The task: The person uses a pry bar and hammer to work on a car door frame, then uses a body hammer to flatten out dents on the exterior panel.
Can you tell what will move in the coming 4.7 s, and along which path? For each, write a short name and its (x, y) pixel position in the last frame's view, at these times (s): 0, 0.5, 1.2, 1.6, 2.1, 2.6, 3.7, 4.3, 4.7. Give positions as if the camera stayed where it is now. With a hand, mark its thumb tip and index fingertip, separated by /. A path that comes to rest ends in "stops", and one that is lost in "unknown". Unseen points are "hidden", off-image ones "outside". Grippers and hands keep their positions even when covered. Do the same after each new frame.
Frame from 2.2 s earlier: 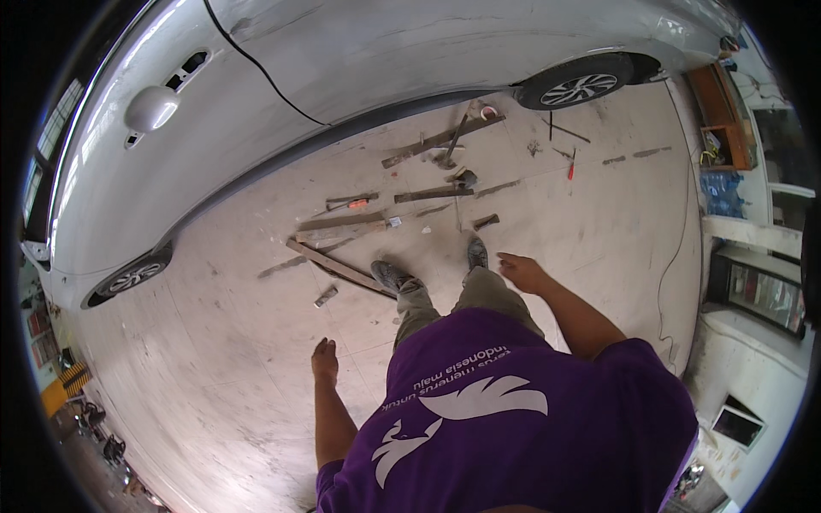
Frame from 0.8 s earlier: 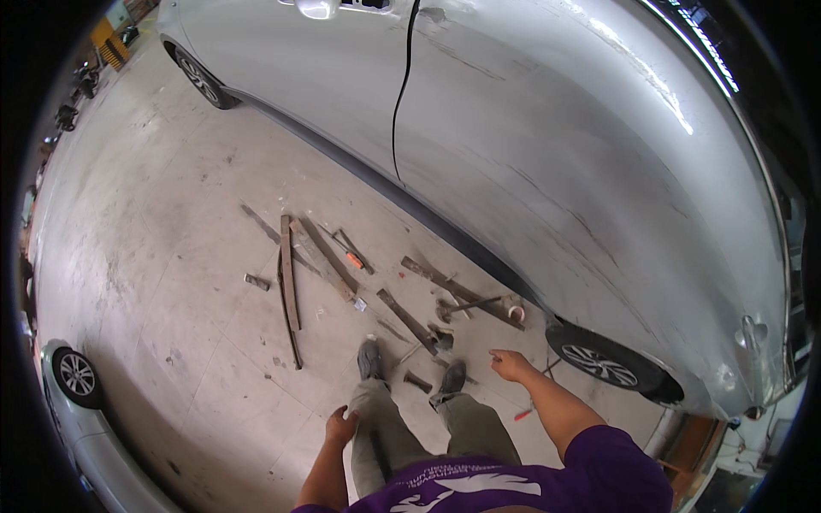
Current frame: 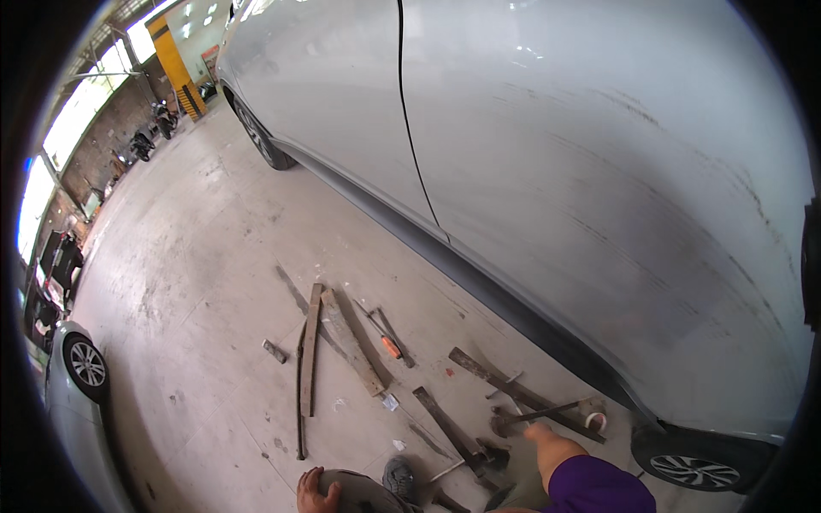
silver metal body hammer: (516, 401) (516, 401) (512, 401) (492, 422) (487, 414) (502, 344) hidden hidden outside
left hand: (336, 485)/(319, 470) (343, 487)/(322, 472) (376, 456)/(357, 440) (484, 452)/(485, 435) (490, 479)/(493, 465) (499, 466)/(501, 452) (513, 451)/(514, 433) stops
right hand: (525, 434)/(530, 429) (521, 425)/(528, 418) (516, 401)/(515, 405) (520, 423)/(520, 428) (523, 413)/(525, 420) (561, 377)/(551, 365) outside outside outside

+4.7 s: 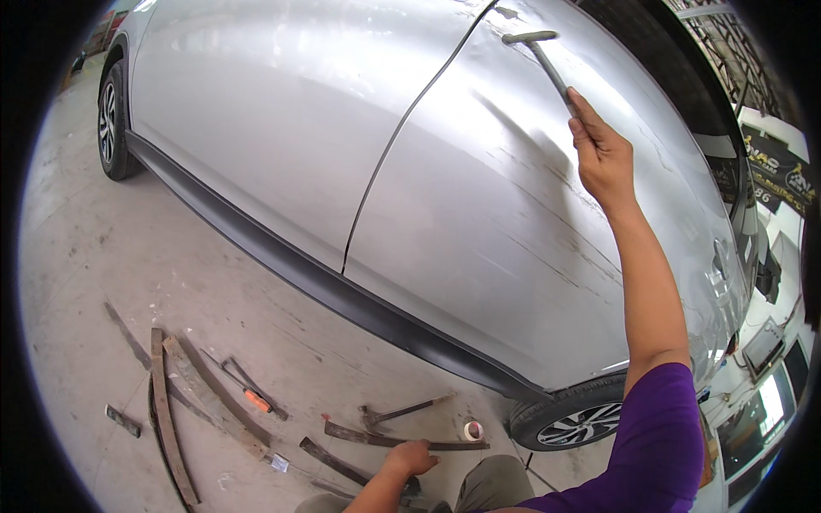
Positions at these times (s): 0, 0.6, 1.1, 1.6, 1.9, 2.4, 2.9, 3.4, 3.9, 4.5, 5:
silver metal body hammer: (553, 74) (520, 52) (508, 62) (505, 52) (505, 75) (533, 45) (523, 35) (550, 34) (521, 39) (591, 27) (582, 23)
right hand: (572, 123)/(568, 91) (544, 104)/(532, 73) (542, 102)/(527, 75) (542, 98)/(527, 68) (542, 119)/(524, 89) (565, 86)/(555, 57) (553, 83)/(542, 53) (564, 83)/(554, 53) (550, 89)/(538, 59) (600, 68)/(596, 44) (587, 66)/(583, 44)

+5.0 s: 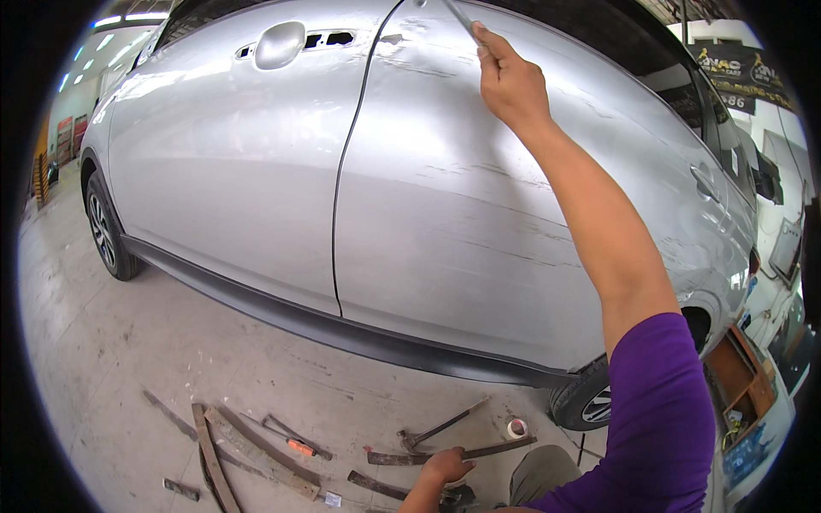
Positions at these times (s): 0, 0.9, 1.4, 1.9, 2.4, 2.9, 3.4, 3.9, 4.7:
silver metal body hammer: (460, 15) (439, 17) (433, 26) (426, 23) (437, 32) (451, 22) (417, 19) (456, 24) (442, 24)
right hand: (481, 55)/(472, 35) (469, 57)/(459, 37) (463, 55)/(453, 34) (454, 56)/(444, 36) (463, 59)/(455, 40) (469, 54)/(460, 34) (443, 40)/(436, 22) (481, 60)/(472, 38) (474, 54)/(465, 35)

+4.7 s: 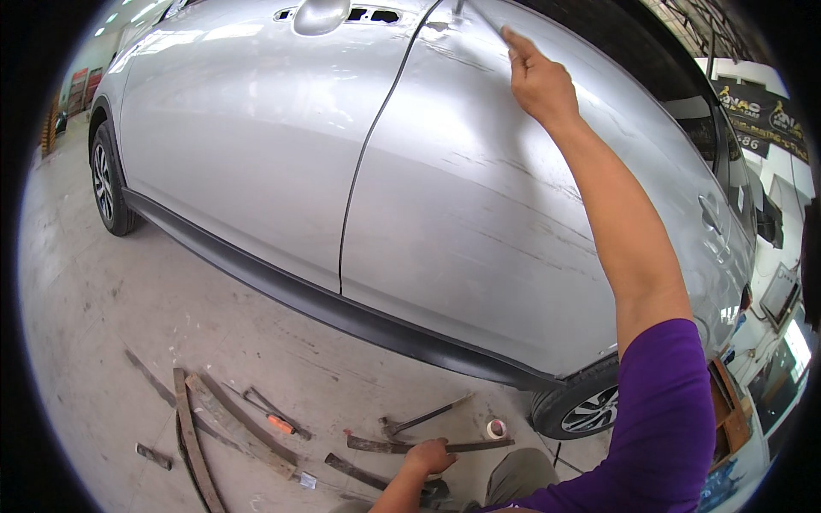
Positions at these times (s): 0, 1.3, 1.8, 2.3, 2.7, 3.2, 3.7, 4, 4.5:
silver metal body hammer: (488, 21) (479, 14) (491, 16) (509, 26) (518, 27) (498, 23) (501, 21) (513, 23) (532, 28)
right hand: (514, 54)/(507, 34) (500, 36)/(492, 18) (507, 39)/(501, 18) (518, 61)/(514, 42) (531, 55)/(528, 33) (506, 26)/(501, 13) (510, 24)/(505, 15) (528, 18)/(522, 6) (539, 36)/(536, 20)

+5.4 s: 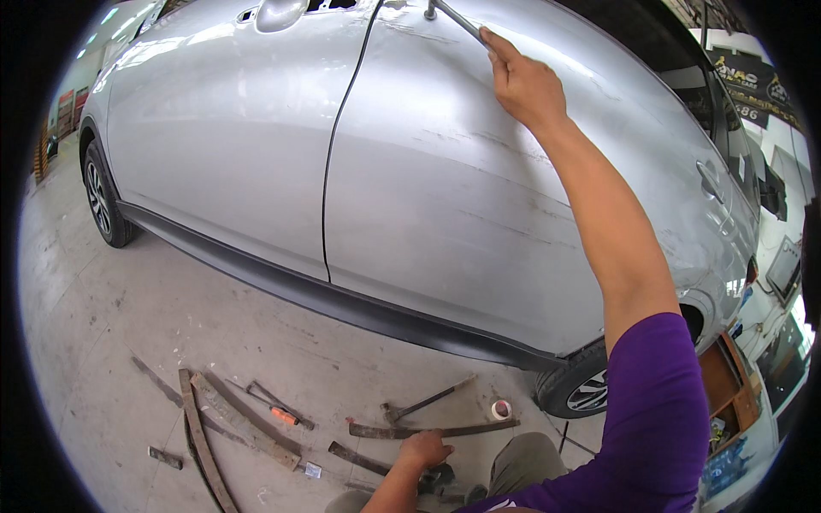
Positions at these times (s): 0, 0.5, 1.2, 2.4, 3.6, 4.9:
silver metal body hammer: (460, 19) (438, 52) (390, 58) (392, 73) (506, 77) (552, 76)
right hand: (496, 57)/(484, 35) (480, 91)/(460, 63) (436, 95)/(412, 69) (448, 113)/(417, 82) (536, 119)/(524, 88) (573, 115)/(564, 85)

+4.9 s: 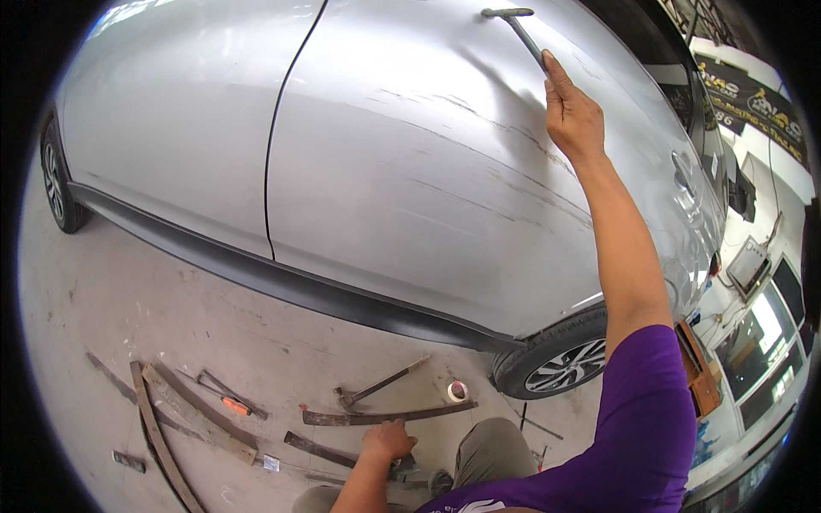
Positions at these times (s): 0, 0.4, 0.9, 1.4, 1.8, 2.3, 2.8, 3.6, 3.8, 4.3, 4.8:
silver metal body hammer: (530, 44) (482, 4) (438, 5) outside outside outside (482, 14) outside outside (396, 9) (350, 409)
right hand: (549, 86)/(542, 54) (511, 47)/(498, 15) (466, 34)/(447, 1) (443, 24)/outside (441, 20)/outside (455, 30)/(440, 1) (509, 56)/(498, 23) (447, 22)/outside (436, 17)/outside (429, 39)/(416, 17) (379, 433)/(370, 416)

